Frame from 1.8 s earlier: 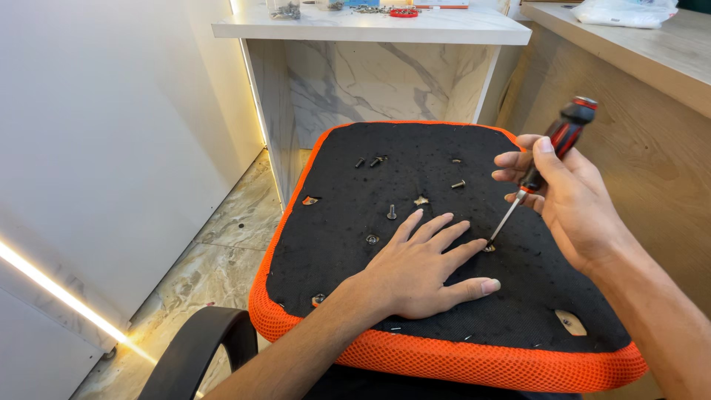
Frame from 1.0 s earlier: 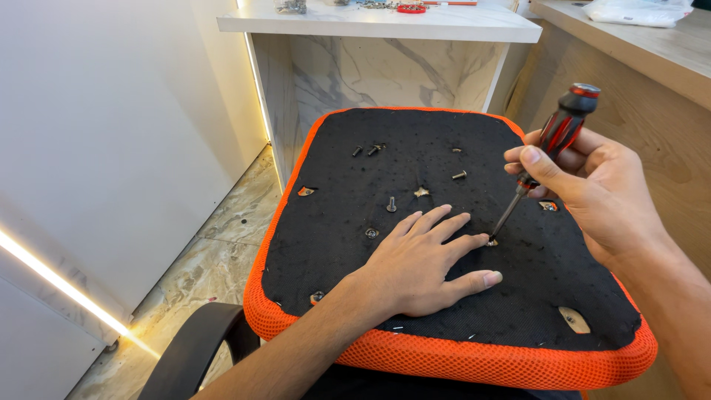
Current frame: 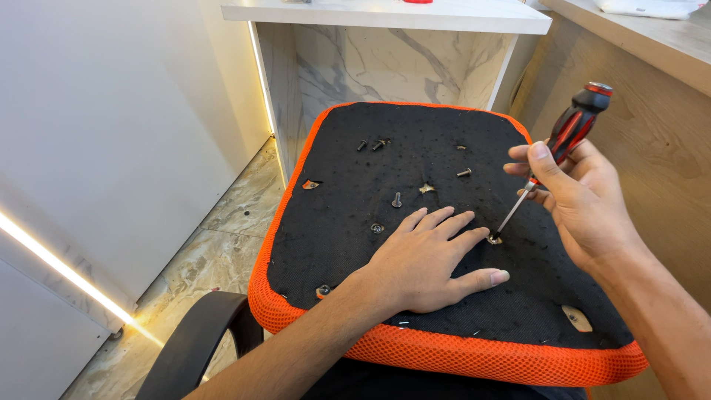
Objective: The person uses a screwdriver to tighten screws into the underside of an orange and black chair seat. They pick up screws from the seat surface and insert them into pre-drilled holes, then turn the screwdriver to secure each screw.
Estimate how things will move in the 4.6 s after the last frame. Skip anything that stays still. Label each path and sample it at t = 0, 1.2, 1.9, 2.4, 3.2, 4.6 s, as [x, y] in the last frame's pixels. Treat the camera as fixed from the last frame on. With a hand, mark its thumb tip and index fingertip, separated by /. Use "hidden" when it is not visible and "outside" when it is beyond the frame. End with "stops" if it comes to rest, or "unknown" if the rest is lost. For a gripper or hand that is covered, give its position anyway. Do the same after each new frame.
red and black screwdriver: [553, 151] [545, 152] [542, 151] [544, 152] [563, 162] [555, 157]
right hand: [541, 145]/[532, 144] [545, 141]/[527, 144] [544, 148]/[522, 139] [568, 141]/[531, 141] [566, 141]/[538, 143] [562, 138]/[536, 143]

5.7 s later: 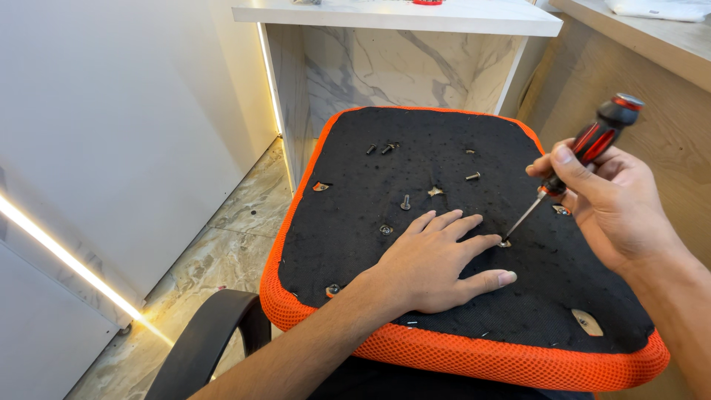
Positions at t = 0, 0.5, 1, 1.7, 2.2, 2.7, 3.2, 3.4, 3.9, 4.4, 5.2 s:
red and black screwdriver: [571, 164] [561, 156] [554, 156] [552, 157] [548, 158] [556, 162] [586, 193] [601, 190] [569, 188] [522, 189] [412, 181]
left hand: [508, 283]/[491, 240] [509, 282]/[492, 242] [508, 283]/[492, 240] [508, 282]/[491, 241] [505, 281]/[493, 241] [504, 280]/[494, 242] [502, 282]/[494, 244] [502, 281]/[496, 244] [499, 282]/[494, 245] [394, 284]/[400, 258] [327, 289]/[338, 265]
right hand: [563, 148]/[550, 151] [558, 154]/[545, 140] [554, 156]/[540, 146] [547, 150]/[526, 148] [540, 153]/[522, 145] [553, 154]/[537, 153] [600, 181]/[572, 179] [620, 181]/[590, 176] [600, 173]/[550, 169] [536, 178]/[497, 177] [414, 179]/[395, 166]

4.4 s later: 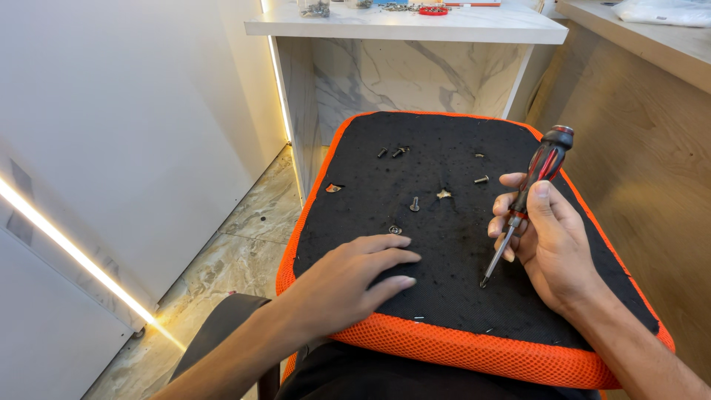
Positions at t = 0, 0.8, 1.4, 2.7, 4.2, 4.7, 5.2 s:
red and black screwdriver: [531, 194] [424, 186] [392, 193] [575, 178] [595, 206] [585, 198] [584, 196]
black screw: [414, 204] hidden hidden [422, 210] [435, 210] stops
left hand: [406, 286]/[412, 261] [341, 290]/[352, 268] [341, 294]/[351, 277] [436, 219]/[439, 209] [413, 165]/[408, 143] [409, 168]/[411, 159] [411, 166]/[408, 163]
right hand: [544, 183]/[506, 182] [426, 183]/[407, 172] [385, 197]/[374, 180] [615, 165]/[579, 163] [615, 184]/[583, 192] [597, 173]/[569, 191] [595, 171]/[567, 188]

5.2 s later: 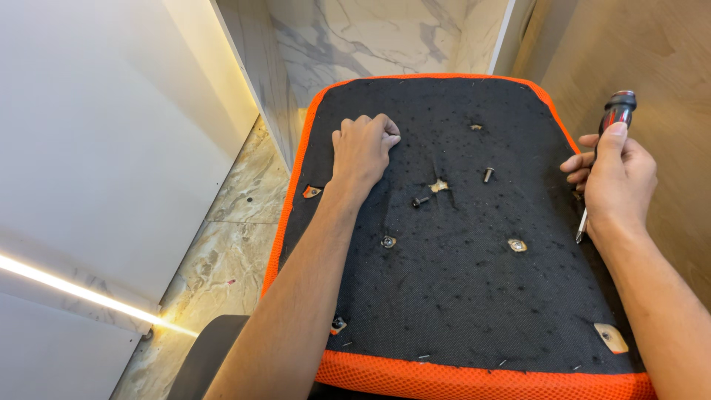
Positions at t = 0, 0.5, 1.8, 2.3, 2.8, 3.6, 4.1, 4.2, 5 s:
red and black screwdriver: [604, 153] [598, 148] [591, 152] [590, 152] [589, 154] [590, 150] [597, 149] [605, 145] [562, 137]
black screw: [364, 156] [364, 156] [364, 156] [364, 156] [364, 156] [364, 156] [369, 163] [370, 164] [327, 180]
left hand: [396, 137]/[393, 135] [389, 123]/[388, 117] unknown
right hand: [619, 123]/[584, 144] [611, 116]/[576, 138] [597, 120]/[569, 142] [593, 121]/[569, 142] [589, 121]/[568, 143] [596, 118]/[569, 140] [608, 117]/[578, 139] [621, 114]/[587, 135] [604, 102]/[547, 107]

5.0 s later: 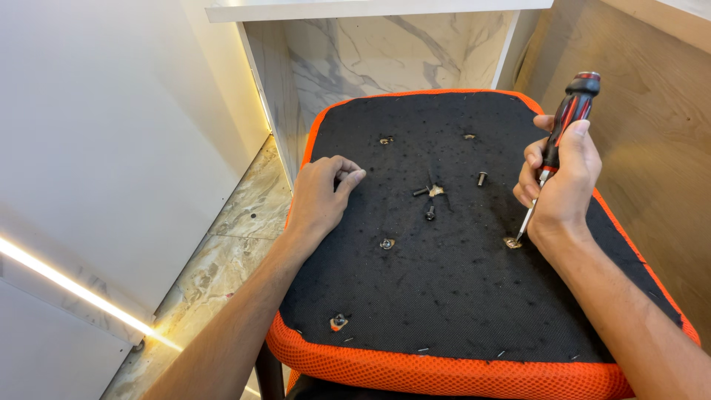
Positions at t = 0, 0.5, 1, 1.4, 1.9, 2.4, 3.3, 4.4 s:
red and black screwdriver: [555, 150] [550, 161] [551, 161] [551, 162] [564, 159] [562, 163] [413, 85] [313, 83]
black screw: [343, 174] [333, 180] [327, 174] [316, 172] [312, 179] [316, 190] [317, 189] [315, 178]
left hand: [360, 174]/[355, 174] [347, 179]/[346, 175] [329, 179]/[330, 170] [319, 178]/[315, 165] [317, 182]/[316, 174] [307, 193]/[313, 183] [324, 194]/[318, 183] [322, 190]/[315, 183]
right hand: [591, 118]/[541, 124] [574, 132]/[535, 142] [573, 133]/[536, 144] [573, 133]/[537, 144] [589, 129]/[556, 140] [589, 134]/[556, 145] [425, 69]/[417, 64] [299, 96]/[320, 23]

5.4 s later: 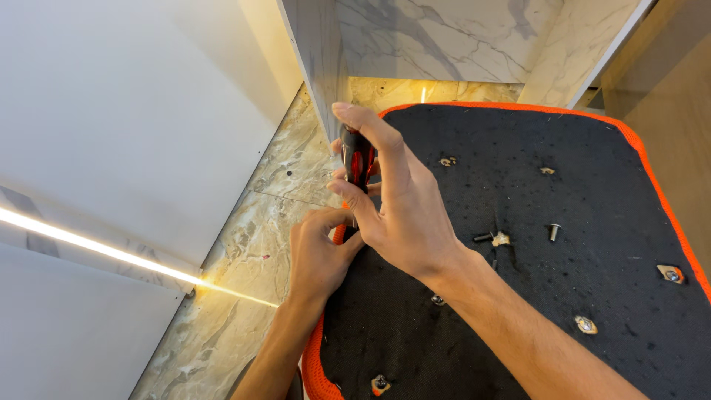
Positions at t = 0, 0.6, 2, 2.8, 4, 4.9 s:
red and black screwdriver: [357, 164] [379, 157] [366, 160] [374, 155] [444, 174] [390, 191]
left hand: [369, 233]/[360, 220] [372, 229]/[362, 216] [370, 231]/[364, 216] [370, 230]/[362, 214] [377, 230]/[373, 212] [376, 230]/[369, 213]
right hand: [333, 184]/[349, 108] [352, 172]/[389, 104] [341, 174]/[360, 115] [341, 170]/[369, 106] [421, 170]/[506, 137] [363, 183]/[381, 153]

